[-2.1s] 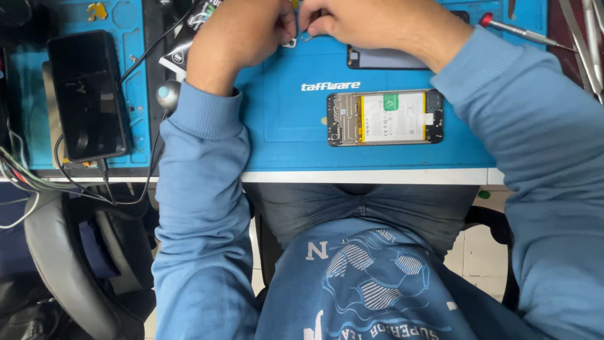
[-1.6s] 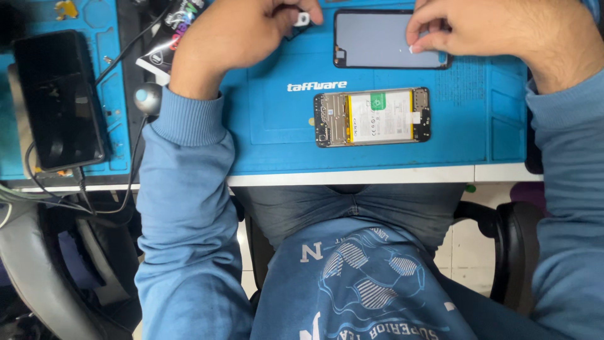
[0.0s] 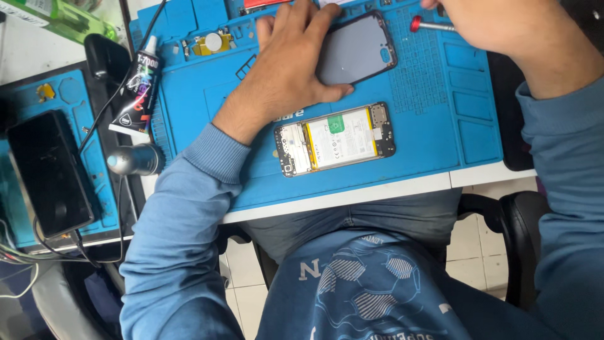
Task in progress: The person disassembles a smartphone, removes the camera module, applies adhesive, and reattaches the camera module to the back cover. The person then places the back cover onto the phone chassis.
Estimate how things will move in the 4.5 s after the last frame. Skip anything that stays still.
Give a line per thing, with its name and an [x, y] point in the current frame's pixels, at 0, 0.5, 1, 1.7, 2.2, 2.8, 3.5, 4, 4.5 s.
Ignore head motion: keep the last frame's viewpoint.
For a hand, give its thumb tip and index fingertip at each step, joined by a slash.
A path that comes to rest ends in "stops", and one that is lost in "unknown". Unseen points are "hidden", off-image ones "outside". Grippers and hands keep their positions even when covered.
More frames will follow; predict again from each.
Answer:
phone back cover: [351, 52] [325, 67] [360, 116] [342, 142] [337, 134] [336, 133] [328, 144] [322, 135] [317, 120]
small silver camera lens cover: hidden [402, 24] [370, 54] [359, 93] [350, 81] [350, 86] [355, 88] [339, 80] [335, 78]
left hand: [343, 94]/[334, 9] [312, 79]/[307, 48] [348, 129]/[347, 85] [340, 109]/[328, 94] [332, 102]/[323, 83] [327, 89]/[324, 71] [350, 104]/[344, 79] [337, 95]/[331, 73] [334, 93]/[325, 75]

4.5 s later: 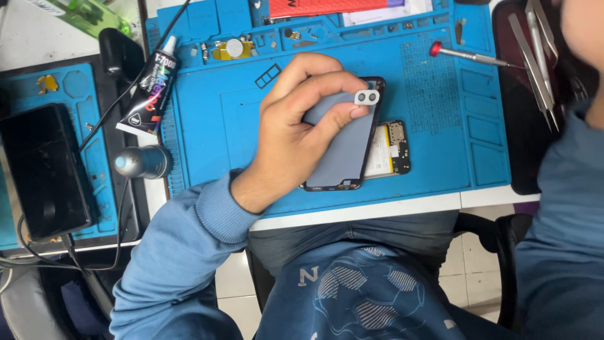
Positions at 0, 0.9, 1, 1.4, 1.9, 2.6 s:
phone back cover: [342, 137] [334, 122] [339, 127] [336, 127] [334, 134] [339, 140]
small silver camera lens cover: [367, 97] [345, 81] [358, 86] [350, 89] [357, 85] [363, 83]
blue toothbrush: hidden [416, 67] [396, 82] [417, 73] [419, 72] [434, 77]
left hand: [364, 112]/[357, 94] [348, 93]/[340, 76] [354, 99]/[345, 76] [351, 98]/[345, 76] [357, 98]/[352, 78] [362, 97]/[357, 78]
right hand: [508, 16]/[497, 9] [459, 58]/[435, 69] [455, 66]/[429, 72] [470, 59]/[444, 68] [441, 78]/[437, 62] [564, 78]/[594, 46]

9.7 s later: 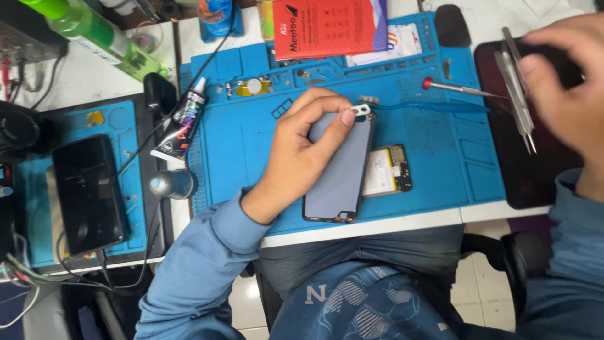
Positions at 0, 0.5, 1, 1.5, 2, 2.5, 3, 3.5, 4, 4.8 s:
phone back cover: [338, 166] [327, 158] [333, 162] [335, 168] [349, 158] [355, 167] [347, 168] [355, 141] [436, 123] [370, 133]
small silver camera lens cover: [360, 110] [346, 97] [356, 100] [364, 118] [365, 112] [372, 122] [366, 127] [358, 96] [388, 105] [364, 83]
left hand: [352, 119]/[352, 115] [340, 103]/[338, 101] [347, 109]/[346, 105] [355, 125]/[354, 115] [344, 135]/[343, 105] [353, 140]/[350, 116] [356, 136]/[343, 127] [351, 122]/[338, 101] [281, 90]/[271, 67] [341, 114]/[347, 84]

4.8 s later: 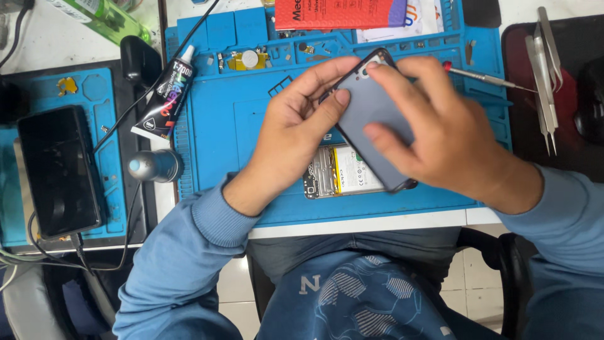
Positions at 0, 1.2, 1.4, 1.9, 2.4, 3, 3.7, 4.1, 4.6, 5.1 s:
phone back cover: [376, 121] [289, 113] [292, 118] [326, 154] [336, 162] [320, 153] [318, 156] [316, 158] [318, 159] [352, 207]
small silver camera lens cover: [375, 62] [367, 99] [366, 103] stops
left hand: [345, 97]/[354, 63] [253, 57]/[264, 32] [260, 66]/[272, 42] [312, 92]/[324, 78] [320, 99]/[333, 84] [311, 97]/[317, 73] [304, 94]/[307, 85] [281, 77]/[316, 86] [288, 80]/[330, 79] [372, 137]/[400, 155]
right hand: [369, 129]/[378, 72] [374, 111]/[372, 104] [372, 112]/[369, 101] [589, 60]/[600, 35] [574, 99]/[597, 68] [572, 99]/[601, 76] [568, 111]/[592, 91] [565, 109]/[592, 90] [568, 106]/[598, 84] [403, 99]/[393, 81]

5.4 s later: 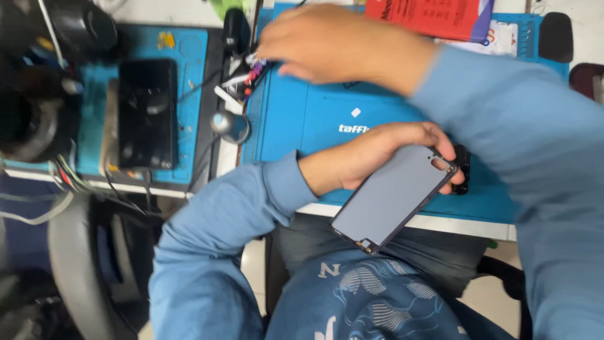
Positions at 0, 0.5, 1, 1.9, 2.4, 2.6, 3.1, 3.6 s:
phone back cover: [394, 198] [387, 176] [404, 165] [408, 145] [414, 152] [410, 150] [390, 120] [410, 173]
black T-7000 glue tube: [243, 79] [339, 9] [488, 83] [425, 80] [425, 75] [414, 74] [377, 45] [428, 110]
white glue tube cap: [317, 59] [381, 105] [448, 152] [476, 121] [493, 102] [486, 107] [472, 116] hidden
left hand: [433, 136]/[451, 157] [418, 110]/[434, 110] [453, 110]/[460, 94] [423, 81]/[417, 67] [412, 62]/[432, 78] [407, 58]/[423, 74] [353, 18]/[396, 31] [429, 96]/[433, 97]
right hand: [270, 83]/[242, 59] [321, 40]/outside [494, 95]/[490, 54] [495, 71]/[474, 104] [514, 81]/[479, 87] [484, 92]/[487, 84] [471, 126]/[467, 113] [448, 164]/[435, 102]

